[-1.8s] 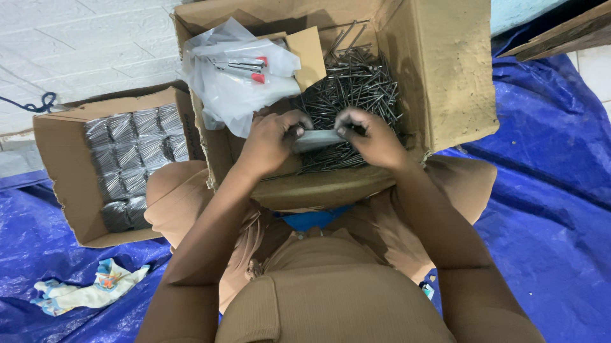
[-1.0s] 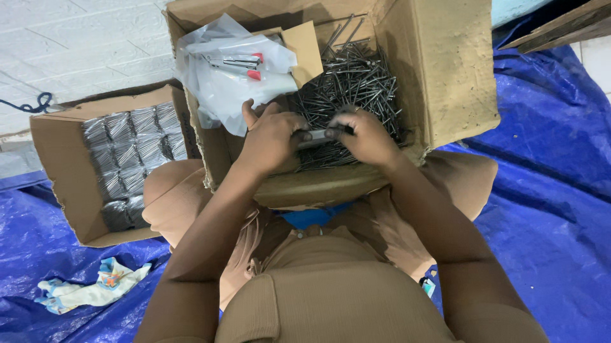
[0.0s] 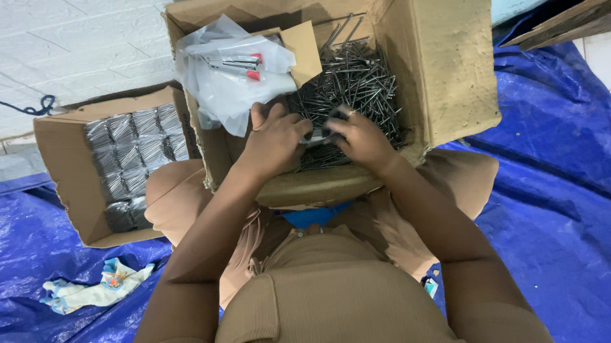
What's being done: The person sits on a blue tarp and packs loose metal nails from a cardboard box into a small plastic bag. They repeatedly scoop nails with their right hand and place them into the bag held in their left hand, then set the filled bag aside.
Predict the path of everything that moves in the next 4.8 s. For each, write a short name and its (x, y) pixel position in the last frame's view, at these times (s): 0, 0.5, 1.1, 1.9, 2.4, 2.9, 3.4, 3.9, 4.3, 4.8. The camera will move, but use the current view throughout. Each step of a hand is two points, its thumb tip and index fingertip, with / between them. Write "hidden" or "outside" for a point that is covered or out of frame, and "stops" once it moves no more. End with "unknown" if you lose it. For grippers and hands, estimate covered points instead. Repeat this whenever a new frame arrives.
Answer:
left hand: (301, 146)/(306, 132) (300, 137)/(307, 136) (303, 131)/(307, 135) (301, 138)/(306, 139) (305, 144)/(311, 144) (298, 135)/(305, 137) (300, 125)/(307, 134) (295, 129)/(302, 130) (302, 134)/(309, 134) (296, 135)/(305, 126)
right hand: (331, 138)/(323, 127) (338, 133)/(326, 136) (327, 130)/(325, 124) (323, 128)/(345, 113) (322, 127)/(340, 113) (317, 134)/(321, 123) (313, 138)/(314, 129) (315, 139)/(313, 134) (319, 135)/(313, 139) (323, 136)/(314, 140)

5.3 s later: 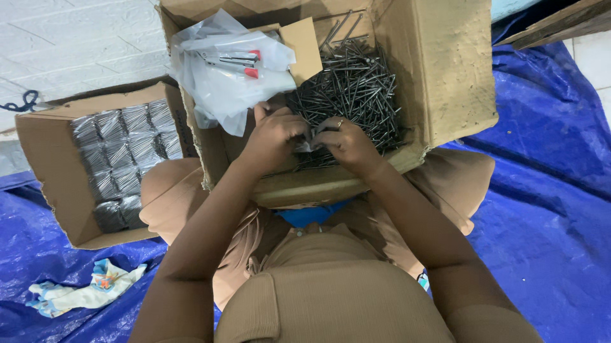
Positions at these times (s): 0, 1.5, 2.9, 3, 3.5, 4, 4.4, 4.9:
left hand: (298, 136)/(306, 140) (300, 152)/(299, 142) (304, 128)/(293, 129) (290, 121)/(288, 130) (299, 140)/(302, 125) (295, 132)/(299, 135) (299, 138)/(304, 138) (304, 142)/(303, 137)
right hand: (320, 138)/(315, 144) (323, 137)/(311, 132) (316, 142)/(320, 133) (314, 139)/(318, 136) (319, 138)/(322, 138) (318, 141)/(323, 136) (317, 139)/(320, 132) (313, 132)/(313, 126)

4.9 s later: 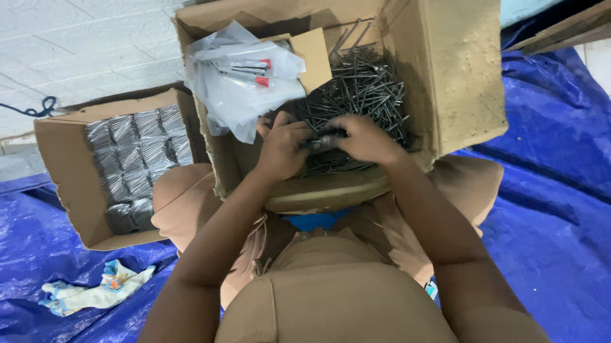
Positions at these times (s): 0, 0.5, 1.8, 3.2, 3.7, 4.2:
small clear plastic bag of nails: (322, 144) (318, 146) (315, 151) (319, 149) (313, 151) (311, 153)
metal stapler with red tips: (248, 71) (243, 75) (336, 142) (350, 129) (337, 140) (330, 144)
right hand: (323, 140)/(323, 133) (247, 86)/(246, 67) (328, 153)/(332, 131) (344, 128)/(361, 99) (326, 151)/(337, 127) (324, 149)/(328, 132)

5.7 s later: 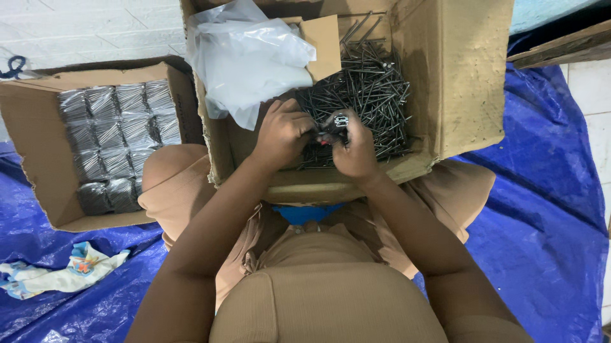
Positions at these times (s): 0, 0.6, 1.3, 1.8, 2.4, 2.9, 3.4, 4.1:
small clear plastic bag of nails: (315, 140) (316, 139) (317, 134) (323, 129) (311, 131) (321, 131) (331, 126) (332, 114)
metal stapler with red tips: (333, 128) (333, 127) (347, 116) (319, 67) (273, 48) (291, 64) stops
left hand: (312, 131)/(311, 131) (310, 132)/(309, 131) (314, 129)/(310, 129) (310, 127)/(310, 121) (309, 130)/(308, 122) (308, 121)/(316, 112) (333, 133)/(317, 102) (325, 121)/(329, 94)
right hand: (327, 132)/(329, 122) (326, 129)/(328, 120) (336, 120)/(344, 101) (309, 67)/(324, 48) (262, 61)/(273, 39) (330, 107)/(327, 92) (344, 120)/(344, 113) (342, 122)/(336, 101)

